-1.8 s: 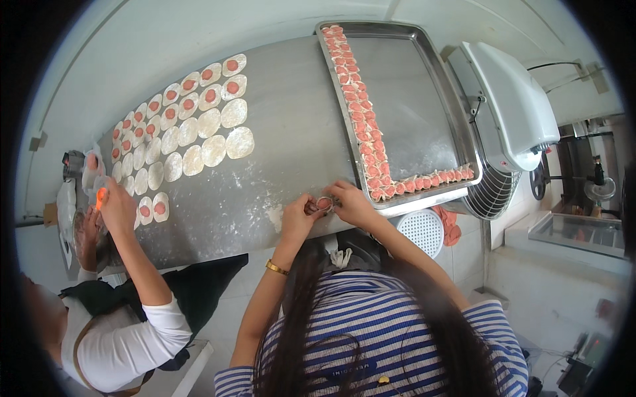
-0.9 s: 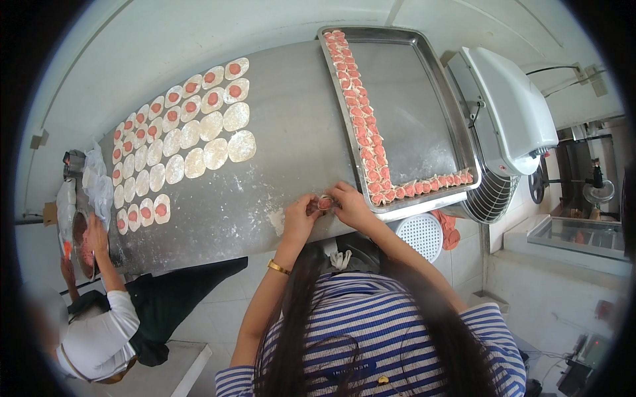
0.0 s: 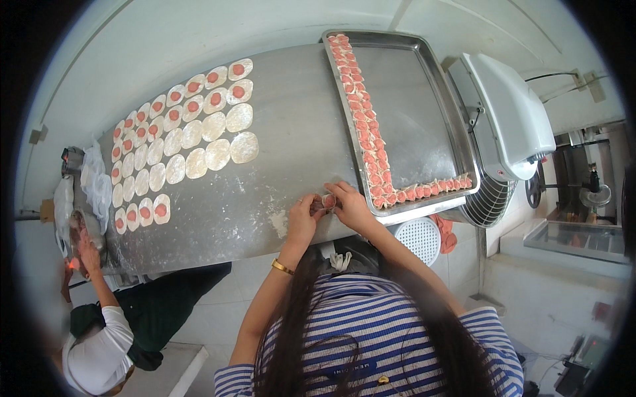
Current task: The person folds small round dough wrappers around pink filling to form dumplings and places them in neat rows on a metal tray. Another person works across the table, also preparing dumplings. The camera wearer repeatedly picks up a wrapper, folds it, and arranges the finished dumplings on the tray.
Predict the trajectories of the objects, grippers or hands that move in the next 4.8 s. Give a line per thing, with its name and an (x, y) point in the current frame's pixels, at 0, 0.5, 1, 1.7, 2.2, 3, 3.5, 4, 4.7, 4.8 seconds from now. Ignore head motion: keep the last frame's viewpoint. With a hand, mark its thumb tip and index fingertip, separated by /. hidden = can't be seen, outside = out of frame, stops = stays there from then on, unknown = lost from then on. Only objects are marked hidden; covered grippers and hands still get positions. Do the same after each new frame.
dough dumpling with pink filling: (328, 200) (332, 202) (399, 172) (395, 186) stops
dough dumpling with pink filling: (161, 209) (161, 209) (161, 209) (174, 220) (187, 223) (311, 196) (316, 208) (315, 205) (327, 211) (327, 212)
left hand: (322, 211)/(319, 199) (185, 224)/(183, 224) (161, 218)/(159, 224) (165, 227)/(166, 226) (172, 234)/(175, 227) (288, 200)/(295, 190) (303, 214)/(304, 202) (309, 209)/(305, 205) (318, 218)/(314, 212) (321, 218)/(316, 209)
right hand: (337, 204)/(327, 193) (337, 207)/(329, 198) (405, 178)/(398, 168) (400, 192)/(391, 184) (402, 190)/(393, 184) (326, 191)/(322, 186) (327, 211)/(323, 200) (327, 208)/(325, 199) (335, 212)/(332, 200) (337, 211)/(331, 200)

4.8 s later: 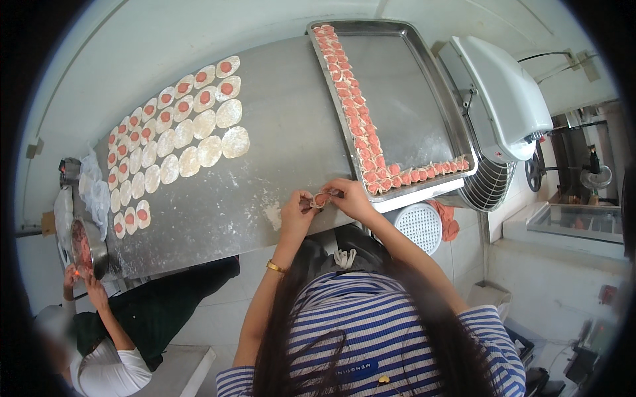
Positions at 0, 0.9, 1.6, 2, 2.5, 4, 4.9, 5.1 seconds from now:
dough dumpling with pink filling: (320, 199) (326, 202) (327, 199) (324, 197) (324, 194) (407, 157) (398, 167) (397, 168)
dough dumpling with pink filling: (142, 214) (142, 214) (142, 214) (142, 214) (142, 214) (148, 219) (240, 204) (258, 201)
left hand: (317, 208)/(311, 199) (327, 210)/(320, 202) (325, 205)/(320, 197) (322, 204)/(318, 194) (321, 201)/(316, 191) (152, 220)/(153, 228) (222, 220)/(226, 213) (237, 219)/(239, 212)
right hand: (332, 200)/(326, 189) (339, 200)/(329, 193) (338, 200)/(328, 190) (337, 199)/(326, 188) (337, 199)/(325, 186) (407, 160)/(403, 150) (403, 170)/(387, 164) (403, 168)/(387, 164)

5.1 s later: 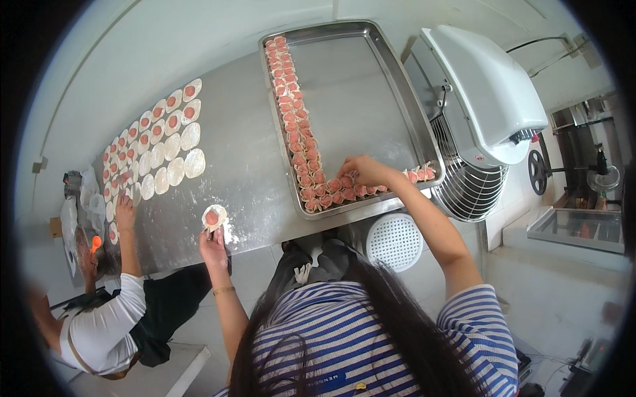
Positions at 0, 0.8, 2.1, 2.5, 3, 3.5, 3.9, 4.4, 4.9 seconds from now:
dough dumpling with pink filling: (213, 217) (215, 216) (241, 212) (246, 214) (226, 215) (228, 221) (241, 226) (249, 225) (248, 225)
left hand: (203, 231)/(206, 225) (210, 228)/(211, 224) (242, 217)/(243, 210) (256, 221)/(252, 208) (252, 218)/(249, 214) (254, 224)/(249, 221) (265, 228)/(259, 222) (273, 224)/(266, 216) (274, 226)/(267, 219)
right hand: (358, 180)/(340, 176) (360, 179)/(343, 174) (269, 200)/(266, 194) (279, 209)/(274, 199) (264, 212)/(261, 200) (268, 213)/(260, 200) (275, 217)/(262, 204) (281, 215)/(274, 209) (285, 216)/(274, 212)

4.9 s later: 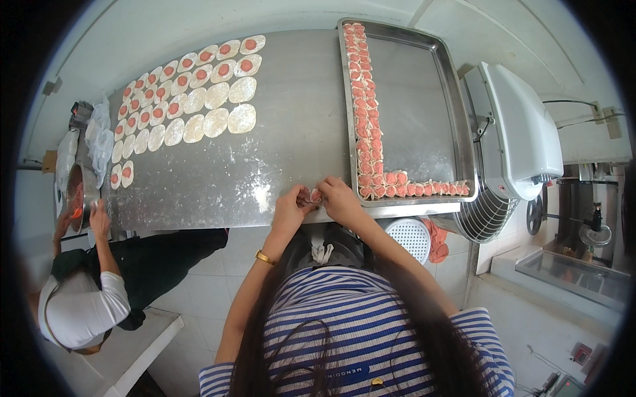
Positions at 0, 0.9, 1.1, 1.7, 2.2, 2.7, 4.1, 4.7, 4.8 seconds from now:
dough dumpling with pink filling: (315, 196) (316, 191) (315, 190) (349, 174) (407, 172) (409, 177) hidden (412, 178) (412, 178)
dough dumpling with pink filling: (127, 173) (127, 173) (127, 173) (127, 173) (127, 173) (127, 173) (125, 175) (278, 181) (282, 183)
left hand: (314, 204)/(308, 195) (312, 200)/(308, 189) (310, 196)/(306, 187) (302, 193)/(299, 179) (305, 197)/(302, 183) (302, 209)/(299, 195) (129, 181)/(131, 176) (269, 182)/(273, 173) (273, 185)/(275, 175)
right hand: (328, 196)/(319, 189) (326, 192)/(318, 184) (324, 193)/(316, 182) (349, 180)/(345, 168) (409, 177)/(405, 170) (412, 180)/(403, 173) (374, 185)/(366, 172) (299, 173)/(294, 174) (302, 175)/(297, 176)

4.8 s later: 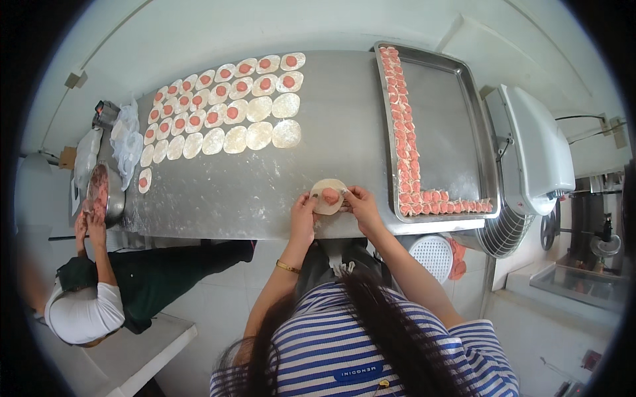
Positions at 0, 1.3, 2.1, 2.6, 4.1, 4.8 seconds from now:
dough dumpling with pink filling: (329, 197) (345, 201) (351, 204) (353, 204) (375, 198) (453, 188)
dough dumpling with pink filling: (144, 182) (144, 182) (144, 182) (144, 182) (144, 182) (200, 190)
left hand: (315, 199)/(317, 190) (333, 207)/(331, 203) (349, 211)/(342, 205) (348, 211)/(343, 205) (153, 201)/(147, 197) (208, 209)/(200, 201)
right hand: (344, 191)/(338, 192) (350, 206)/(346, 194) (362, 206)/(353, 195) (359, 206)/(351, 196) (383, 213)/(382, 196) (451, 191)/(448, 184)

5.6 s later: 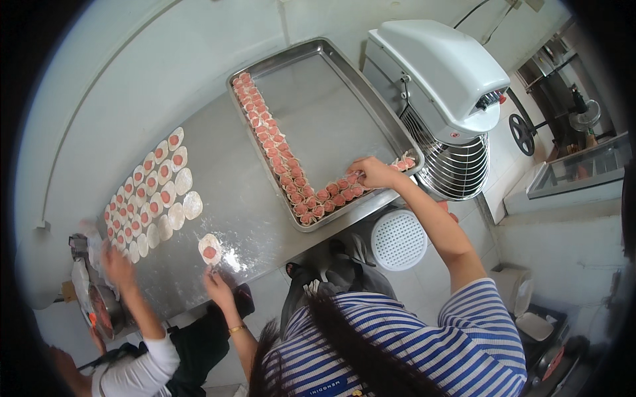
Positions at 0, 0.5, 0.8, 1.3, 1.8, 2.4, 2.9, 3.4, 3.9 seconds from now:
dough dumpling with pink filling: (210, 250) (211, 248) (207, 250) (240, 236) (245, 237) (237, 238) (249, 242) (251, 242) (254, 243)
left hand: (214, 272)/(209, 268) (214, 261)/(209, 263) (204, 259)/(205, 254) (243, 238)/(246, 229) (259, 241)/(255, 232) (257, 244)/(250, 239) (272, 244)/(262, 236) (277, 243)/(268, 238) (277, 244)/(270, 237)
right hand: (363, 177)/(348, 172) (362, 174)/(349, 172) (357, 173)/(345, 169) (259, 223)/(258, 219) (272, 230)/(267, 223) (270, 231)/(264, 222) (277, 237)/(269, 229) stops

